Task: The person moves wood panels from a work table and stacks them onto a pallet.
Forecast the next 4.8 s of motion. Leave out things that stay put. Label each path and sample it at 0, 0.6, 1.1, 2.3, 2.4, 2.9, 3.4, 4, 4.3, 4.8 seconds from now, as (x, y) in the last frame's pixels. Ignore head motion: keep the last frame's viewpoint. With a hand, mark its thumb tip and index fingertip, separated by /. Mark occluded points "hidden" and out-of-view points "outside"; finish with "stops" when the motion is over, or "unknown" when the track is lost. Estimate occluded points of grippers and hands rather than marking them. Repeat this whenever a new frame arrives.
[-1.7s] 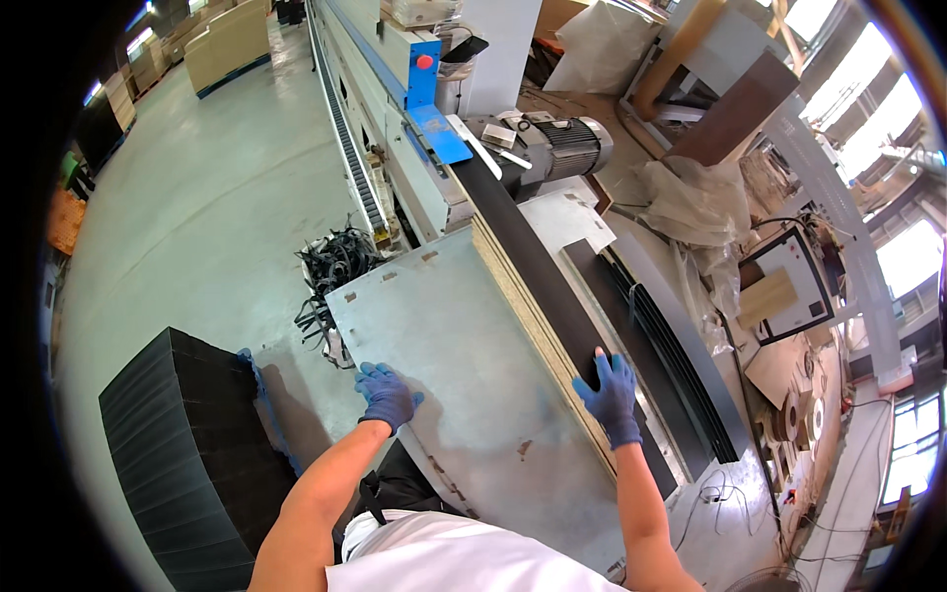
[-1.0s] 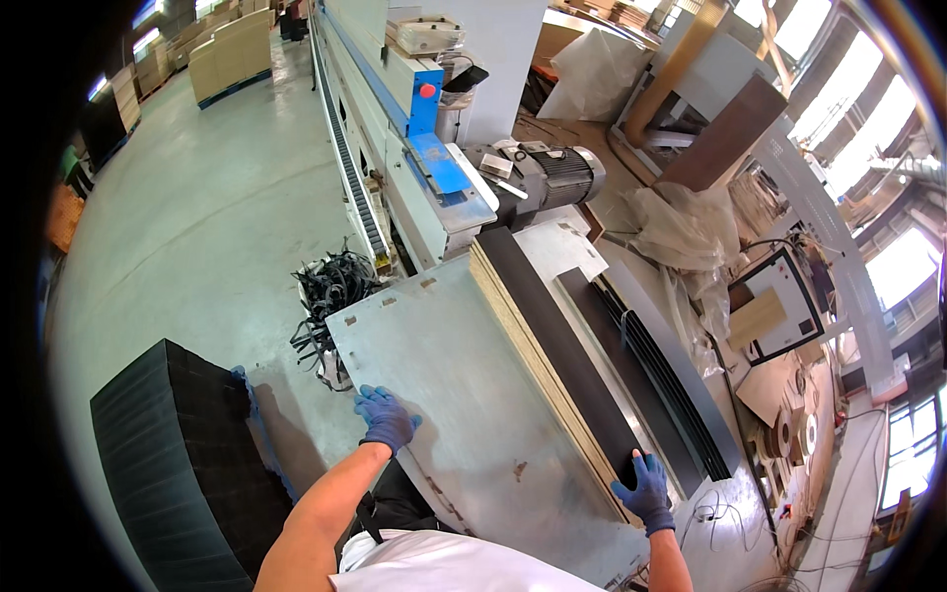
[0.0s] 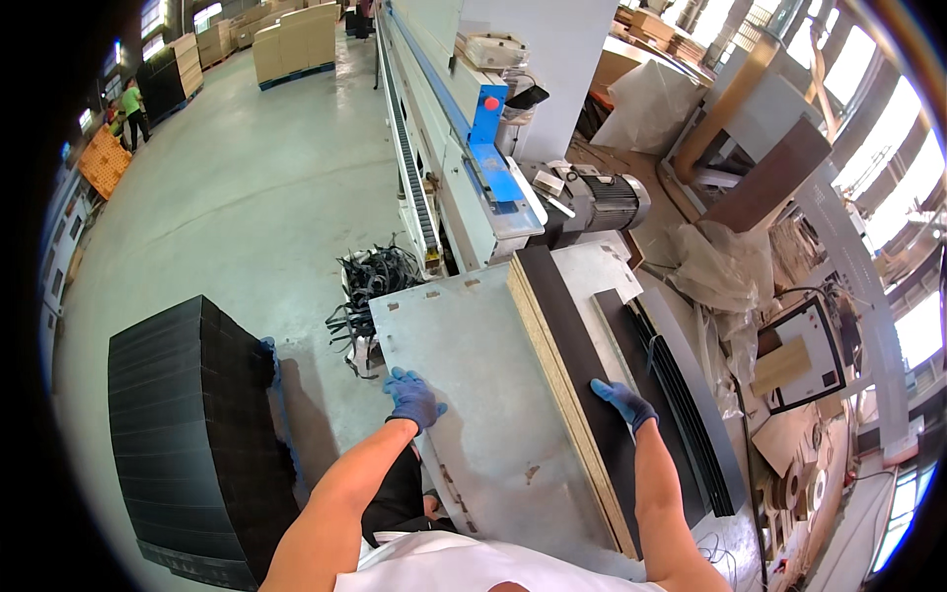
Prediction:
bundle of long black wood panels: (582, 385) (480, 494) (476, 537) outside outside (516, 590) (569, 549) (526, 527) (514, 520) (479, 532)
left hand: (440, 407)/(409, 373) (365, 377)/(375, 386) (375, 405)/(384, 402) (365, 447)/(371, 460) (365, 446)/(370, 459) (336, 405)/(346, 421) (443, 387)/(465, 399) (443, 387)/(467, 385) (457, 404)/(467, 399) (406, 437)/(410, 432)
right hand: (593, 384)/(591, 395) (509, 529)/(507, 502) (519, 551)/(543, 534) outside outside outside outside outside outside outside

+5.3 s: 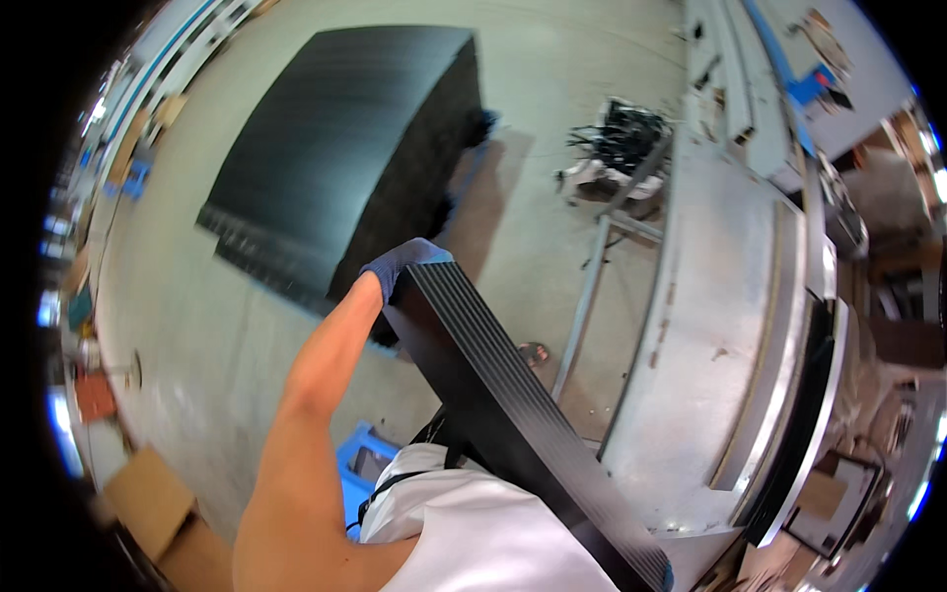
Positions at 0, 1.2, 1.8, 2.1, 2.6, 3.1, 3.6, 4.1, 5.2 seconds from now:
bundle of long black wood panels: (511, 414) (320, 383) (297, 372) (283, 351) (270, 304) (276, 303) (279, 291) (262, 285) (282, 297)
left hand: (442, 273)/(449, 278) (234, 331)/(234, 333) (228, 316)/(229, 320) (223, 294)/(225, 296) (209, 261)/(217, 266) (227, 274)/(236, 266) (231, 268)/(237, 263) (223, 268)/(224, 258) (239, 291)/(249, 281)
right hand: (676, 548)/(667, 544) (538, 407)/(527, 407) (463, 412)/(463, 410) (447, 400)/(445, 397) (436, 355)/(427, 355) (416, 361)/(411, 348) (413, 353)/(405, 344) unknown

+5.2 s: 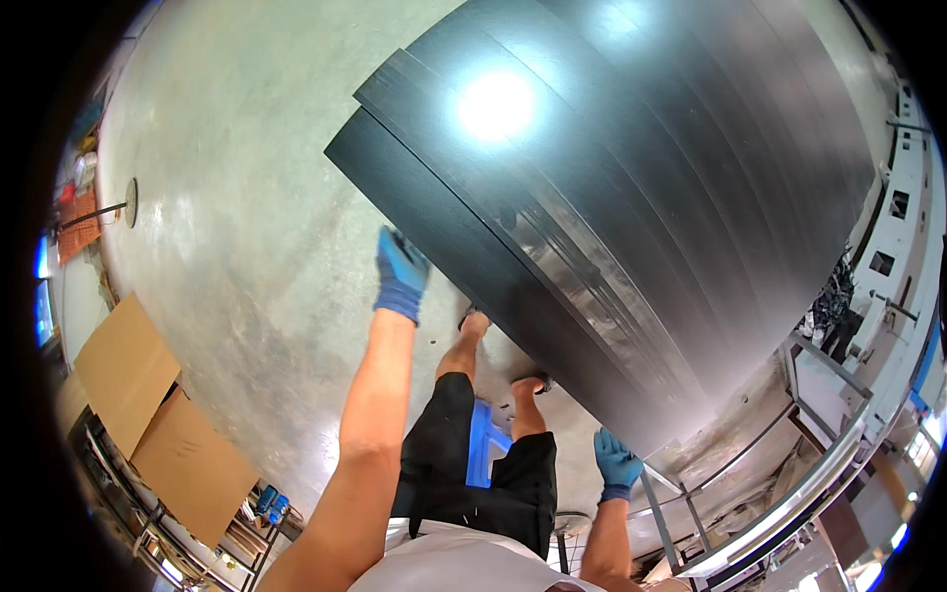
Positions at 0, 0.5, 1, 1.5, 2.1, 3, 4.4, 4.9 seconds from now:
bundle of long black wood panels: (485, 278) (500, 296) (506, 291) (510, 290) (522, 298) (512, 308) (515, 315) (527, 324)
left hand: (382, 225)/(407, 211) (422, 221)/(439, 208) (414, 213)/(434, 204) (417, 222)/(441, 214) (468, 259)/(460, 249) (462, 246)/(474, 246) (448, 226)/(473, 250) (413, 272)/(423, 275)
right hand: (641, 436)/(630, 427) (621, 416)/(637, 402) (617, 415)/(641, 402) (674, 434)/(681, 430) (595, 344)/(634, 296) (564, 380)/(572, 352) (588, 376)/(612, 351) (578, 488)/(573, 490)

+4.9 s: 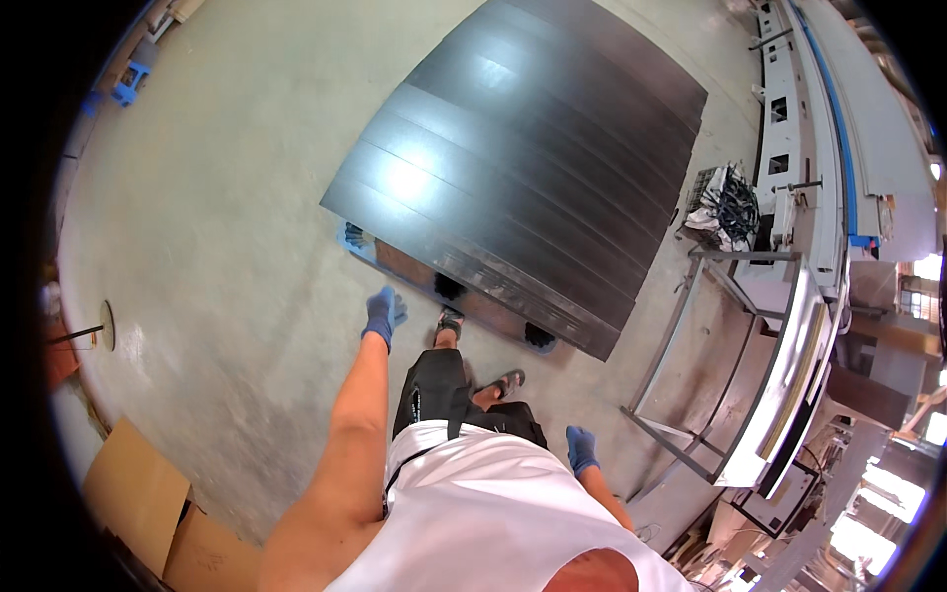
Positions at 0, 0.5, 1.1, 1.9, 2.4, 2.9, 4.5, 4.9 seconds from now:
left hand: (389, 284)/(396, 290) (426, 372)/(421, 379) (474, 365)/(471, 368) (657, 365)/(656, 365) (620, 369)/(615, 373) (640, 353)/(635, 354) (667, 321)/(649, 324) (672, 322)/(657, 324)
right hand: (569, 429)/(566, 434) (569, 425)/(565, 429) (544, 487)/(538, 488) (680, 479)/(680, 474) (744, 442)/(746, 441) (749, 398)/(755, 396) stops

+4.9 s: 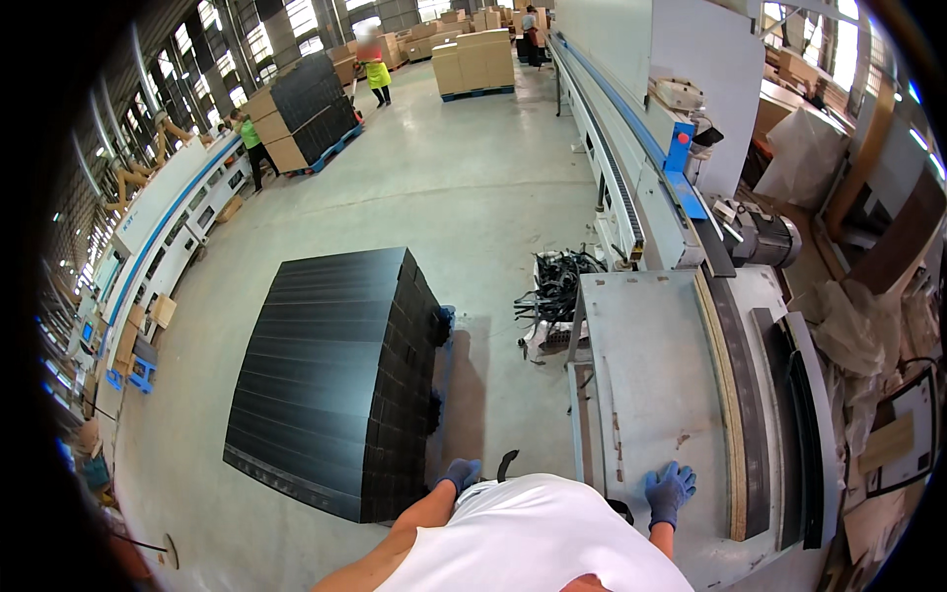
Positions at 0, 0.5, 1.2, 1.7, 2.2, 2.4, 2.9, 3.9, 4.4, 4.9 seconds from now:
left hand: (479, 463)/(474, 471) (482, 458)/(477, 467) (479, 467)/(473, 471) (466, 449)/(464, 450) (468, 458)/(468, 459) (476, 476)/(476, 474) (483, 461)/(479, 463) (474, 473)/(467, 475) (475, 474)/(470, 475) (482, 453)/(478, 454)
right hand: (654, 478)/(677, 464) (663, 478)/(675, 473) (631, 495)/(647, 486) (624, 490)/(650, 479) (627, 490)/(649, 476) (626, 494)/(644, 478) (624, 495)/(645, 479) (622, 492)/(638, 479) (625, 487)/(635, 484) (625, 482)/(637, 484)

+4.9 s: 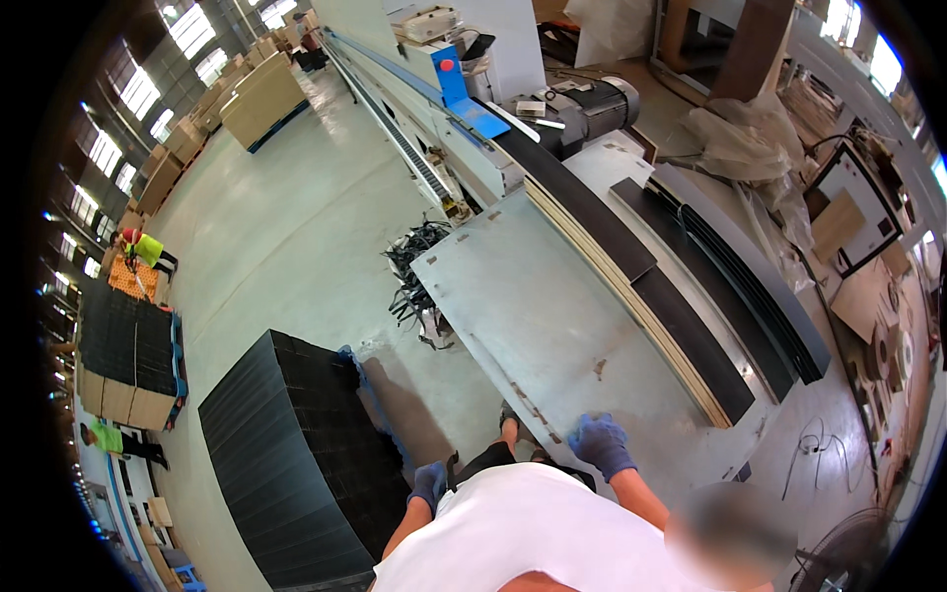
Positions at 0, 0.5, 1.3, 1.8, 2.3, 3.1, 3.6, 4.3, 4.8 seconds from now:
long black wood panel: hidden hidden hidden hidden hidden hidden (534, 147) (565, 185) (626, 230)
left hand: (443, 467)/(442, 469) (448, 468)/(447, 469) (449, 469)/(447, 469) (449, 471)/(449, 470) (450, 470)/(450, 469) (445, 471)/(447, 474) (451, 471)/(449, 472) (452, 465)/(451, 467) (464, 459)/(463, 461)
right hand: (572, 434)/(585, 428) (572, 433)/(585, 425) (571, 436)/(584, 426) (570, 435)/(582, 425) (571, 433)/(584, 424) (575, 431)/(586, 423) (651, 296)/(675, 270) (602, 245)/(618, 218) (707, 372)/(724, 337)

